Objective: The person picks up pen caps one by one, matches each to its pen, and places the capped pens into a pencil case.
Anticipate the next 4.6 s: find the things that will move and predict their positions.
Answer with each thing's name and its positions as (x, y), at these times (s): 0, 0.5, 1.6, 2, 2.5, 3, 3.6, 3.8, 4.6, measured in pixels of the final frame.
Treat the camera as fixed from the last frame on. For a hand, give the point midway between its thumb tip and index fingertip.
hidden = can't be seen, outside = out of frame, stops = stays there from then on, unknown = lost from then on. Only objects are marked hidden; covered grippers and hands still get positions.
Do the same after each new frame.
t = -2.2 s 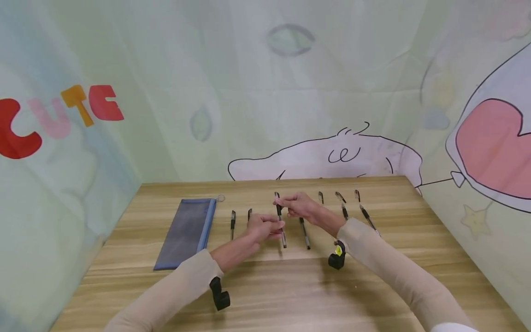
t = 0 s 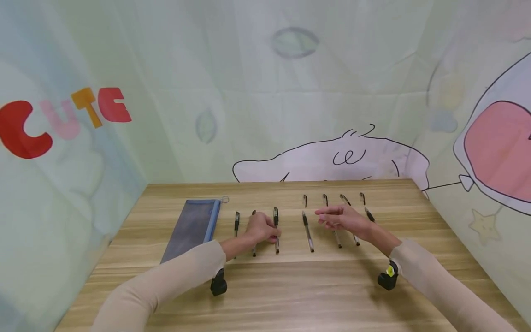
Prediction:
black gel pen: (309, 232) (309, 232) (309, 232) (320, 231) (329, 232) (329, 232) (325, 233) (321, 234) (293, 220)
left hand: (270, 230) (266, 230) (298, 231) (306, 234) (306, 235) (317, 234) (315, 239) (312, 237) (284, 222)
right hand: (308, 214) (309, 216) (320, 214) (323, 215) (325, 216) (328, 214) (331, 216) (332, 215) (316, 208)

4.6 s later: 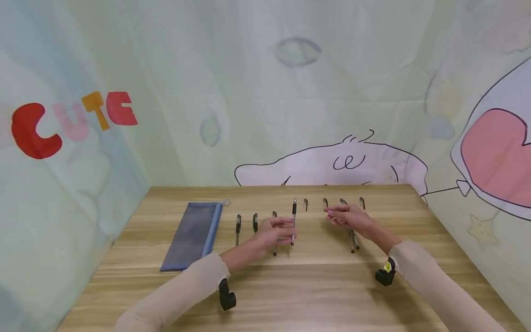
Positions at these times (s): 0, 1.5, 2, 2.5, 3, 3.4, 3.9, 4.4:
black gel pen: (294, 222) (289, 229) (291, 233) (290, 231) (291, 232) (291, 232) (295, 229) (295, 226)
black pen cap: (306, 204) (296, 201) (292, 200) (293, 203) (293, 208) (294, 211) (293, 209) (293, 207)
left hand: (284, 224) (280, 231) (282, 235) (281, 233) (281, 235) (283, 236) (286, 229) (288, 226)
right hand: (317, 211) (286, 201) (283, 200) (284, 203) (282, 206) (282, 205) (280, 200) (281, 199)

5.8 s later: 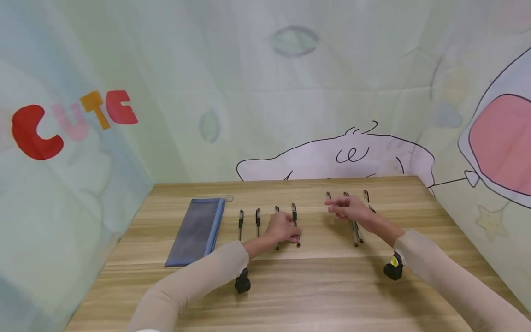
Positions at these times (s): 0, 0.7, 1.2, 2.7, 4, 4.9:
black gel pen: (354, 231) (354, 231) (354, 231) (350, 227) (331, 231) (305, 224)
left hand: (288, 223) (294, 226) (318, 225) (340, 233) (321, 234) (297, 221)
right hand: (316, 205) (336, 207) (349, 206) (362, 211) (357, 213) (328, 197)

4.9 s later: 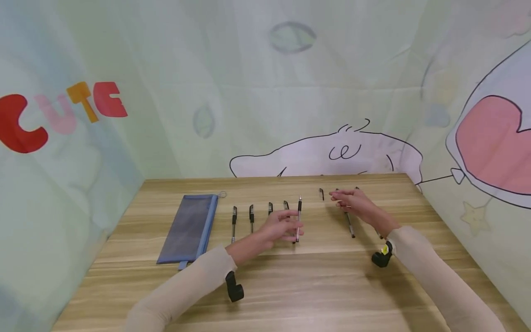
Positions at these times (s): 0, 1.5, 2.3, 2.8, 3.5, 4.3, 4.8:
black pen cap: (322, 194) (313, 194) (306, 185) (301, 189) (297, 197) (293, 193) (295, 193)
right hand: (321, 193) (303, 195) (293, 185) (288, 190) (285, 199) (281, 194) (283, 193)

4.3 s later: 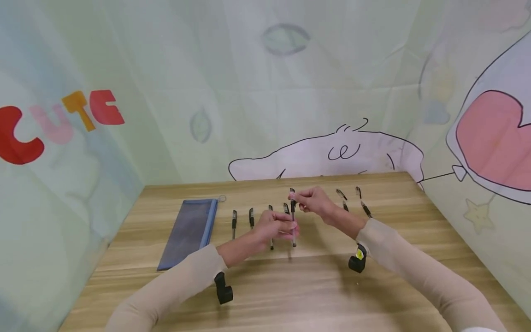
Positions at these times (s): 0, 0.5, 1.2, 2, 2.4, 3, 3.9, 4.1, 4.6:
black gel pen: (294, 221) (296, 220) (294, 221) (298, 221) (305, 215) (308, 221) (308, 224) (307, 220) (307, 220)
black pen cap: (292, 196) (294, 195) (294, 195) (297, 199) (303, 196) (304, 206) stops
left hand: (287, 221) (288, 220) (286, 220) (290, 222) (295, 215) (298, 217) (301, 216) (308, 214) (338, 223)
right hand: (280, 196) (282, 196) (284, 197) (304, 199) (317, 200) (327, 204) (336, 205) (340, 206) (349, 206)

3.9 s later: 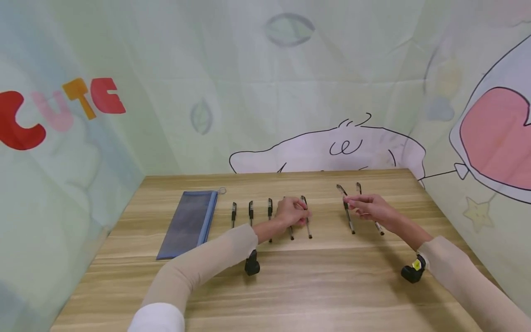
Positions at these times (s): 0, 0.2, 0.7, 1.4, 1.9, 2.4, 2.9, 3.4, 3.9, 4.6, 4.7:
black gel pen: (349, 218) (349, 218) (349, 218) (350, 214) (349, 216) (339, 219) (327, 230) (306, 228) (307, 228) (310, 224) (309, 224)
left hand: (300, 211) (308, 208) (337, 218) (343, 218) (339, 219) (330, 220) (318, 231) (298, 227) stops
right hand: (336, 200) (340, 202) (349, 202) (358, 207) (357, 208) (355, 207) (341, 201) (326, 188) (328, 183) (324, 188) (324, 188)

